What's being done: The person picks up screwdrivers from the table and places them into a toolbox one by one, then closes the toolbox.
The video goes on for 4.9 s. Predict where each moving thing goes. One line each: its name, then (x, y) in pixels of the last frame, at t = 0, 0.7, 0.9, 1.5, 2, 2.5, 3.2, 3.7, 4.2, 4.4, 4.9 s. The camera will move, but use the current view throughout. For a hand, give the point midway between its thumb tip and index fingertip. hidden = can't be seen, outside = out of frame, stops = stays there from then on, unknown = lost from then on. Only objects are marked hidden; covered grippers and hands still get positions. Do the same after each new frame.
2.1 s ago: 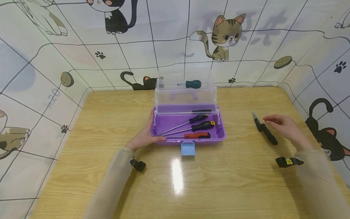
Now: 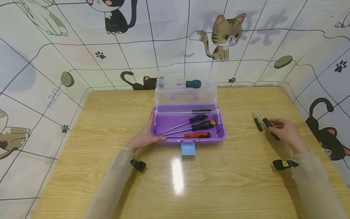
large black-handled screwdriver: (267, 123) (258, 120) (255, 119) (248, 117) (243, 116) (238, 114) (227, 110) (220, 108) (212, 108) (208, 107) (199, 105)
right hand: (270, 124) (262, 121) (259, 120) (253, 119) (249, 118) (244, 117) (234, 113) (228, 110) (220, 110) (217, 109) (207, 106)

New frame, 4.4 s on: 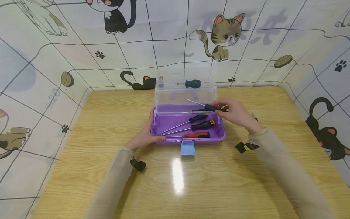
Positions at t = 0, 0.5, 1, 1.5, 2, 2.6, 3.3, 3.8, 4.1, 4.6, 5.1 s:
large black-handled screwdriver: (208, 107) (199, 105) (193, 103) (192, 104) (193, 108) stops
right hand: (216, 109) (207, 106) (201, 104) (199, 102) (205, 101) (219, 102) (233, 105) (240, 109) (246, 110) (254, 113) (259, 114)

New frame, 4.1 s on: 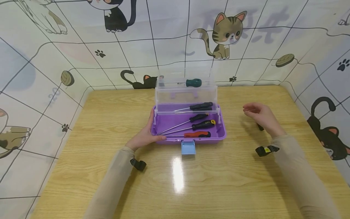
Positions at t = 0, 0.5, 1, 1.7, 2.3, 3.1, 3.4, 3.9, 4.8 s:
small black screwdriver: (260, 127) (260, 127) (260, 127) (257, 120) (256, 117) (246, 110) (242, 107) (238, 100) (227, 87)
right hand: (247, 109) (255, 112) (261, 114) (259, 120) (258, 117) (248, 111) (245, 108) (241, 102) (231, 88)

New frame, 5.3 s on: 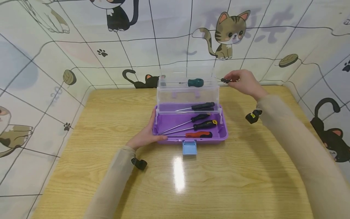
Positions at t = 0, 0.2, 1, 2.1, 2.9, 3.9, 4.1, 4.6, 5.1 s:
small black screwdriver: (224, 80) (221, 76) (205, 69) (195, 74) stops
right hand: (229, 81) (227, 77) (209, 69) (211, 65) (217, 67) (213, 70) (213, 69) (215, 69) (217, 70)

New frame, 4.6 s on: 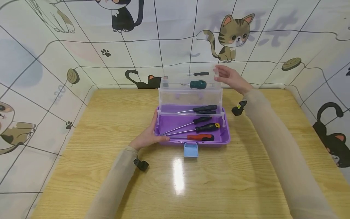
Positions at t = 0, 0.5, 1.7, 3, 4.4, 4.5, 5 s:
left hand: (165, 123) (165, 122) (165, 122) (164, 123) (164, 124) (163, 123) (157, 102)
right hand: (218, 71) (220, 72) (225, 84) (231, 86) (232, 94) (232, 95) (231, 105)

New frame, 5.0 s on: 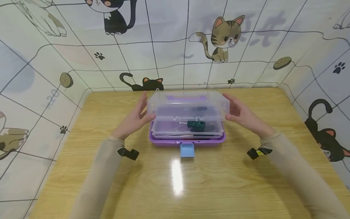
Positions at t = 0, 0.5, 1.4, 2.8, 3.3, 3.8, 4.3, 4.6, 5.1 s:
left hand: (152, 103) (157, 107) (160, 111) (160, 109) unknown
right hand: (225, 105) (224, 107) (223, 115) (194, 147) (195, 141) (194, 139) (192, 140) stops

